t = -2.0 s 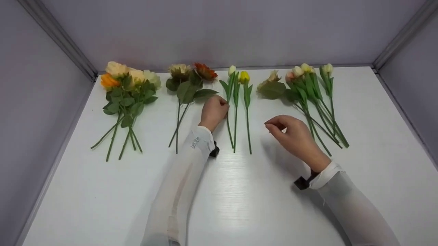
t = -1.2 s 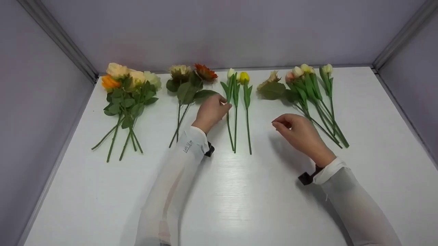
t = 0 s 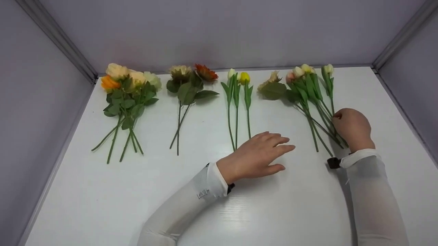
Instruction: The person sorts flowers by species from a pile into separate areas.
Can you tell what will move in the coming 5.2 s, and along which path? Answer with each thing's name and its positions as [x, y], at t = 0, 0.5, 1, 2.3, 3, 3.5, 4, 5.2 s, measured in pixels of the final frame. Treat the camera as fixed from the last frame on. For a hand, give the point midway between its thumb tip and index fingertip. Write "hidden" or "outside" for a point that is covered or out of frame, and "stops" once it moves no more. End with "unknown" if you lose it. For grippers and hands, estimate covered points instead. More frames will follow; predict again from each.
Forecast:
yellow tulip: [323, 105] [325, 103] [330, 97] [252, 112] [240, 103] [240, 108] [239, 110] [237, 107]
left hand: [289, 156] [288, 158] [285, 153] [254, 115] [241, 103] [239, 109] [241, 110] [300, 159]
right hand: [334, 118] [336, 120] [339, 112] [257, 135] [265, 124] [265, 125] [265, 126] [337, 117]

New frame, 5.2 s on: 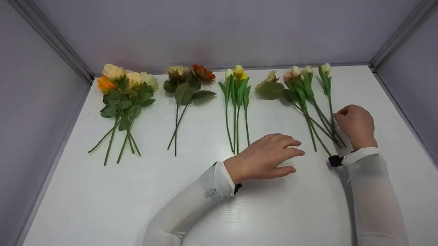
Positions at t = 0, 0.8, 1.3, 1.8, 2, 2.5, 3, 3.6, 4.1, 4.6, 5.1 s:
white tulip: [331, 105] [342, 106] [344, 105] [305, 94] [273, 94] [240, 106] [241, 108] [240, 106] [244, 109] [244, 111] [241, 107]
left hand: [298, 160] [295, 162] [291, 158] [275, 127] [257, 110] [243, 104] [244, 108] [244, 105] [246, 106] [243, 108] [242, 107]
right hand: [335, 116] [352, 135] [348, 129] [308, 114] [282, 122] [257, 140] [254, 143] [256, 134] stops

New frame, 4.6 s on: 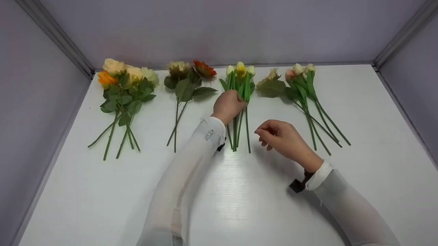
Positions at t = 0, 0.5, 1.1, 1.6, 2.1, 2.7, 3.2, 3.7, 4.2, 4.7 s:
cream tulip with pink tinge: [320, 106] [320, 106] [320, 106] [320, 106] [319, 103] [319, 103] [322, 94] [267, 95] [255, 103] [236, 96]
left hand: [243, 106] [242, 104] [258, 120] [296, 148] [296, 153] [293, 153] [289, 139] [267, 109] [258, 106] [239, 98]
right hand: [256, 132] [257, 132] [298, 114] [336, 121] [340, 128] [338, 126] [331, 112] [278, 120] [263, 130] [266, 126]

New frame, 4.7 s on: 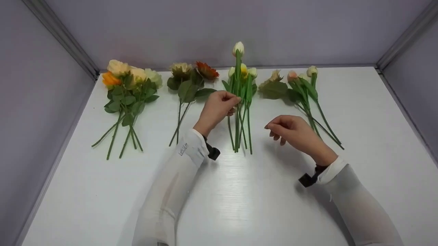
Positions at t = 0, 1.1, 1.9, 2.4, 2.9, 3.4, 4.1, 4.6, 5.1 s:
white tulip with spreading leaves: [318, 106] [318, 106] [318, 106] [318, 106] [318, 105] [323, 106] [327, 101] [279, 92] [254, 107]
left hand: [240, 100] [241, 106] [251, 106] [291, 139] [299, 153] [295, 153] [288, 138] [262, 105] [255, 104]
right hand: [267, 127] [267, 128] [288, 116] [328, 113] [331, 127] [334, 131] [331, 119] [285, 120] [262, 135]

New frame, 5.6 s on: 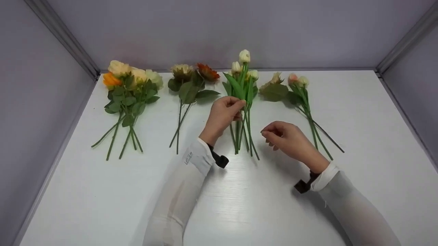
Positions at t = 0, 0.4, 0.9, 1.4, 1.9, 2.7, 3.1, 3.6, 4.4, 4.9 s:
cream sunflower with broad leaves: [297, 107] [297, 107] [297, 107] [297, 107] [297, 107] [297, 107] [298, 106] [308, 100] [250, 108] [253, 106]
left hand: [246, 101] [243, 98] [242, 103] [241, 103] [249, 102] [285, 147] [283, 148] [278, 139] [257, 116] [258, 115]
right hand: [262, 134] [263, 133] [263, 131] [264, 132] [289, 119] [318, 129] [322, 129] [324, 122] [263, 139] [262, 138]

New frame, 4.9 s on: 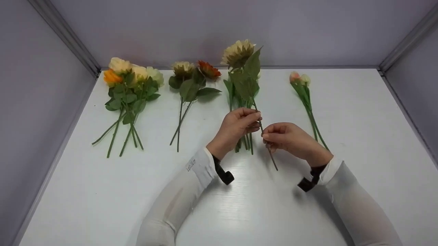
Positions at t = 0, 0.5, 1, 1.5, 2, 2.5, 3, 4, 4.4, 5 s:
cream sunflower with broad leaves: [255, 105] [217, 90] [190, 98] stops
pale greenish-white tulip: [312, 115] [312, 115] [312, 115] [312, 115] [312, 115] [312, 115] [315, 111] [318, 95] [296, 91] [295, 95]
left hand: [259, 113] [221, 101] [193, 104] [194, 104] [203, 93] [281, 137] [298, 155] [292, 139] [289, 137] [280, 140]
right hand: [263, 136] [262, 132] [263, 132] [265, 130] [298, 118] [318, 124] [323, 130] [323, 111] [293, 110] [291, 111]

